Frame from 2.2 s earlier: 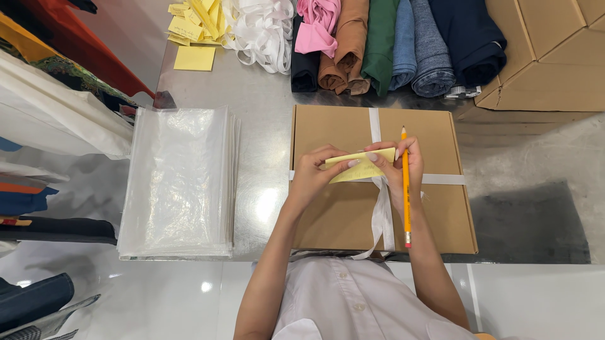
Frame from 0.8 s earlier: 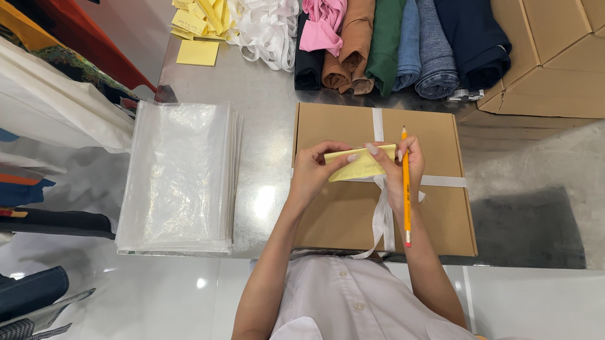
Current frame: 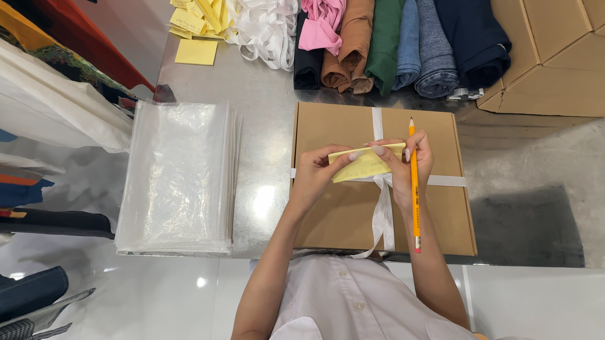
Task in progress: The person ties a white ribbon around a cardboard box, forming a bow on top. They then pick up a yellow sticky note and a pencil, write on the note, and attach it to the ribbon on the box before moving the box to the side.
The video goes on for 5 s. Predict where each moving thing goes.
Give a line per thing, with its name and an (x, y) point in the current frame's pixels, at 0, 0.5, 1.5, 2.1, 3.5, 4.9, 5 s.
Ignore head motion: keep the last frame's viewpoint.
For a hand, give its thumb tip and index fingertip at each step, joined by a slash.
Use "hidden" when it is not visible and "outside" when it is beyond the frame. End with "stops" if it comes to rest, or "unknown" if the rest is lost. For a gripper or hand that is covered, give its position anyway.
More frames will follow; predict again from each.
folded yellow sticky note: (365, 162) (363, 164) (356, 159) (361, 156) (355, 152) (361, 145) (364, 144)
yellow pencil: (414, 184) (413, 185) (401, 173) (415, 173) (413, 170) (402, 177) (401, 176)
left hand: (356, 156)/(358, 150) (355, 155)/(357, 152) (346, 149)/(352, 148) (339, 146)/(338, 142) (334, 143)/(342, 130) (350, 156)/(348, 137) (342, 148)/(346, 136)
right hand: (374, 143)/(407, 148) (370, 143)/(403, 148) (372, 138)/(400, 143) (379, 131)/(407, 141) (381, 130)/(398, 140) (369, 146)/(396, 145) (367, 145)/(396, 144)

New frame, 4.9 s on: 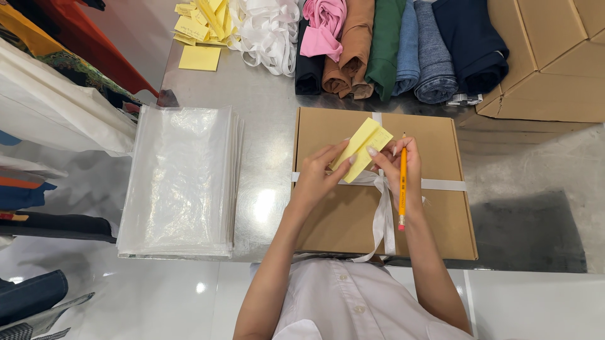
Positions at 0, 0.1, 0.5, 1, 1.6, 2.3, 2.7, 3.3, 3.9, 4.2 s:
folded yellow sticky note: (362, 150) (365, 149) (374, 149) (365, 141) (359, 145) (361, 162) (361, 154) (367, 153) (364, 158) (377, 158)
yellow pencil: (403, 181) (402, 181) (388, 174) (385, 183) (398, 185) (412, 189) (413, 187) (415, 189) (408, 187) (429, 192)
left hand: (351, 161)/(349, 142) (343, 153)/(347, 141) (361, 161)/(358, 145) (355, 156)/(354, 141) (352, 157)/(344, 134) (348, 158)/(345, 151) (347, 154)/(347, 152) (350, 149)/(336, 142) (361, 157)/(357, 149) (350, 155)/(345, 145)
right hand: (370, 151)/(396, 150) (368, 150)/(396, 150) (371, 148)/(400, 147) (362, 143)/(393, 150) (369, 149)/(395, 154) (382, 152)/(409, 159) (381, 148)/(408, 157) (390, 147)/(419, 155) (378, 150)/(409, 155) (400, 151)/(426, 162)

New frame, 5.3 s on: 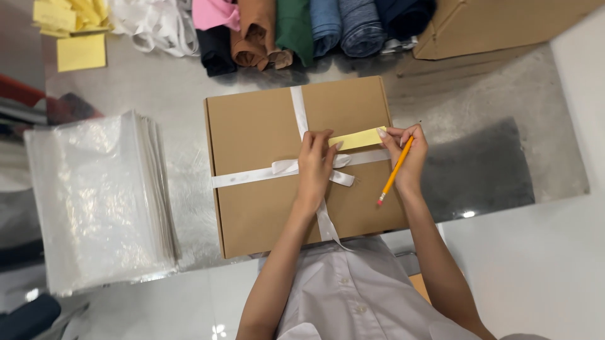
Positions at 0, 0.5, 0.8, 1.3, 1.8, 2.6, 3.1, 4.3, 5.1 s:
folded yellow sticky note: (357, 140) (347, 137) (338, 140) (345, 134) stops
yellow pencil: (398, 165) (394, 157) (394, 132) (391, 124) (386, 134) stops
left hand: (337, 144)/(331, 132) (349, 162)/(346, 142) (347, 161)/(346, 144) (331, 157)/(328, 147) stops
right hand: (383, 130)/(403, 140) (383, 118)/(395, 127) (363, 107)/(351, 114) (341, 116)/(349, 130) (336, 131)/(344, 141) (329, 129)/(339, 140) (335, 128)/(344, 139) stops

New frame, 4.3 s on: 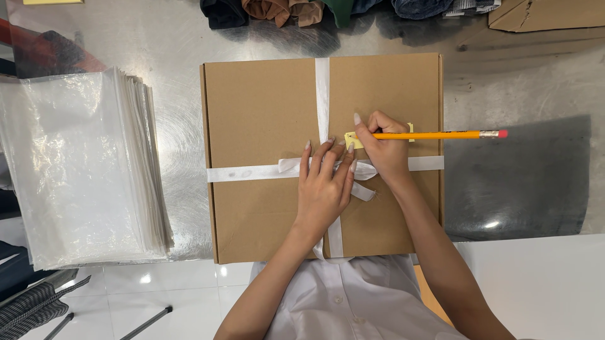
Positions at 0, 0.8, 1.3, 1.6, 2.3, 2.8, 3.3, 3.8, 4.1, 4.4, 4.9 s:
yellow pencil: (428, 135) (427, 139) (430, 136) (431, 136) (436, 134) (440, 142) (442, 139) (445, 141) (444, 142) (448, 140) (452, 142)
right hand: (358, 119)/(371, 140) (362, 122)/(372, 141) (366, 122)/(376, 141) (367, 124)/(376, 140) (371, 123)/(379, 139) (375, 123)/(383, 140) (373, 123)/(384, 140) (379, 123)/(388, 139) (381, 123)/(387, 140) (382, 124)/(390, 139) (387, 120)/(393, 138)

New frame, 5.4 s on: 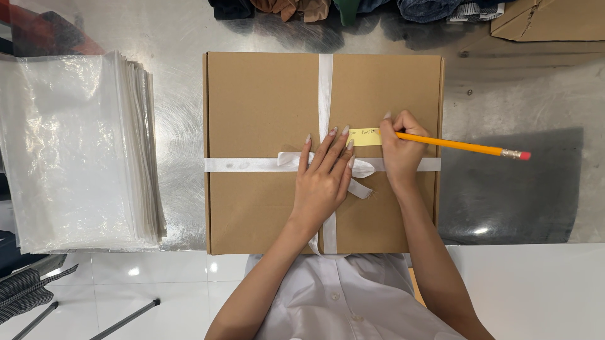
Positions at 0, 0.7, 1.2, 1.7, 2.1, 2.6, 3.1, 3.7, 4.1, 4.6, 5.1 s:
yellow pencil: (451, 144) (454, 144) (432, 143) (422, 146) (426, 145) (433, 146) (432, 144) (442, 144) (439, 145) (440, 148) (445, 146)
right hand: (389, 121)/(394, 139) (390, 127)/(395, 141) (364, 130)/(372, 143) (362, 127)/(371, 144) (365, 129)/(373, 144) (369, 128)/(375, 144) (369, 128)/(377, 144) (374, 126)/(384, 144) (374, 125)/(383, 144) (378, 127)/(385, 145) (381, 127)/(389, 144)

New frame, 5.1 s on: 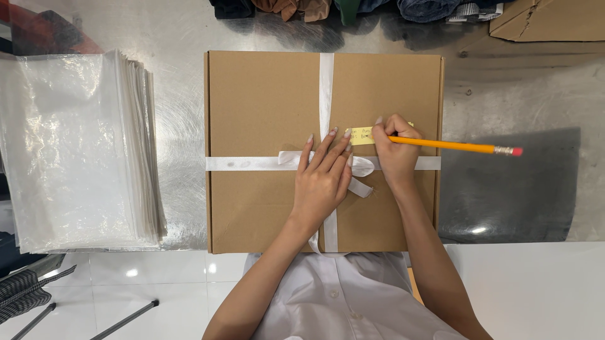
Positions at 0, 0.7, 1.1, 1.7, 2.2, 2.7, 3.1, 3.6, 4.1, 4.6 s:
yellow pencil: (444, 144) (446, 147) (448, 147) (455, 148) (455, 148) (462, 148) (460, 148) (482, 157) (404, 126) (312, 105)
left hand: (350, 160)/(352, 150) (349, 161)/(352, 150) (350, 161)/(353, 150) (350, 161)/(352, 150) (350, 162)/(353, 150) (350, 162)/(354, 151) (351, 161)/(353, 151) (351, 161)/(353, 151) (382, 175)/(377, 159) (294, 144)/(303, 152)
right hand: (381, 126)/(389, 143) (382, 125)/(391, 143) (384, 127)/(392, 145) (391, 126)/(397, 144) (391, 128)/(395, 144) (397, 124)/(399, 141) (397, 129)/(401, 144) (416, 120)/(424, 138) (415, 93)/(430, 81) (376, 143)/(383, 125)

